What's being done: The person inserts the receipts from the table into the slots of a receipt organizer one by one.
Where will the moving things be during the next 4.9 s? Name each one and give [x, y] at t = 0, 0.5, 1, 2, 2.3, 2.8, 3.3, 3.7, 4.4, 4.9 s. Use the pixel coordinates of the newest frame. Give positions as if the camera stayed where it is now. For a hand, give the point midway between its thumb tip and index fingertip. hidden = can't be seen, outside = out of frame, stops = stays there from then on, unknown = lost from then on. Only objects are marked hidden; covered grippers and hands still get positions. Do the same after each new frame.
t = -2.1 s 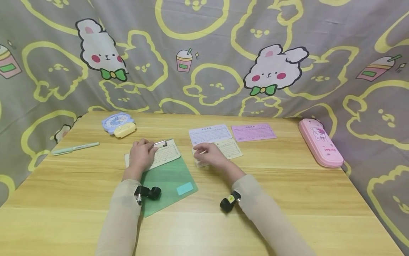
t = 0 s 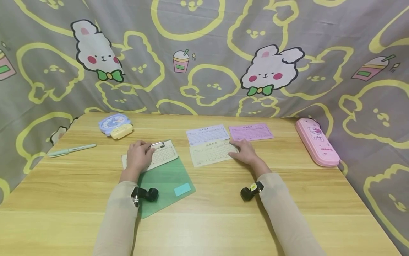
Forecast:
pale yellow receipt: [213, 153] [214, 155] [215, 154] [186, 158] [178, 161] [165, 163] [158, 161] [156, 158] stops
right hand: [230, 148] [231, 147] [236, 150] [208, 148] [199, 153] [186, 156] [177, 157] [173, 153] stops

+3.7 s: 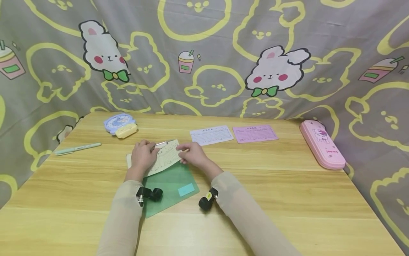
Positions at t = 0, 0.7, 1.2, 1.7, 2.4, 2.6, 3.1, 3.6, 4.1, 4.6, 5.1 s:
right hand: [177, 153] [176, 157] [176, 156] [175, 155] [175, 152] [175, 152] [176, 154] [183, 160] [218, 148] [253, 132] [268, 130]

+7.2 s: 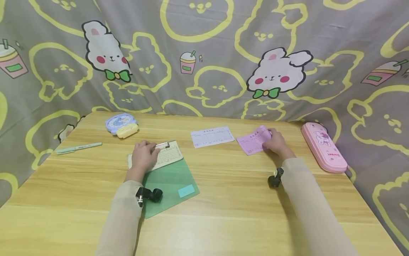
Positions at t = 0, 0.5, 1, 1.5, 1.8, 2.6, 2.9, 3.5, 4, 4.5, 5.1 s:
pink receipt: [255, 141] [252, 145] [255, 144] [255, 134] [241, 135] [193, 155] [184, 160] [167, 163] [161, 161] stops
right hand: [268, 137] [268, 141] [278, 141] [279, 132] [264, 133] [214, 147] [205, 152] [186, 156] [179, 157] stops

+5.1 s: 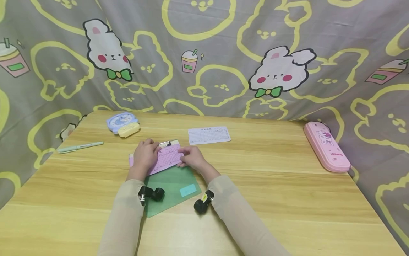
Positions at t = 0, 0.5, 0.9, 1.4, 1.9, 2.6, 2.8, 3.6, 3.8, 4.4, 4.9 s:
right hand: [178, 156] [177, 154] [177, 153] [177, 152] [181, 154] [201, 145] [210, 137] [222, 133] stops

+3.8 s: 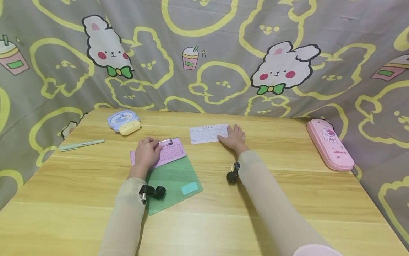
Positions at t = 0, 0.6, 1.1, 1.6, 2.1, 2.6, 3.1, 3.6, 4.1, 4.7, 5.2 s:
bluish-white receipt: [210, 134] [211, 136] [211, 136] [212, 138] [214, 139] [214, 139] [213, 144] [214, 145] [211, 137] [190, 153] [172, 160]
right hand: [224, 131] [225, 131] [224, 131] [226, 133] [228, 133] [228, 134] [229, 135] [233, 138] [231, 133] [209, 147] [191, 153]

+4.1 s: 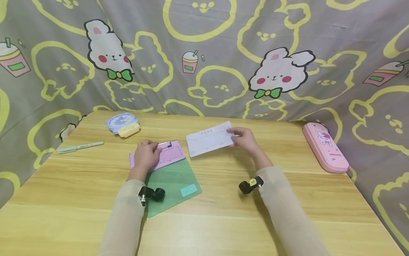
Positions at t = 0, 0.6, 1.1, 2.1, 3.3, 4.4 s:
bluish-white receipt: [210, 139] [190, 155] [171, 162] [162, 160] [162, 156] [162, 155]
right hand: [230, 136] [208, 149] [190, 155] [179, 157] [178, 154] [178, 152]

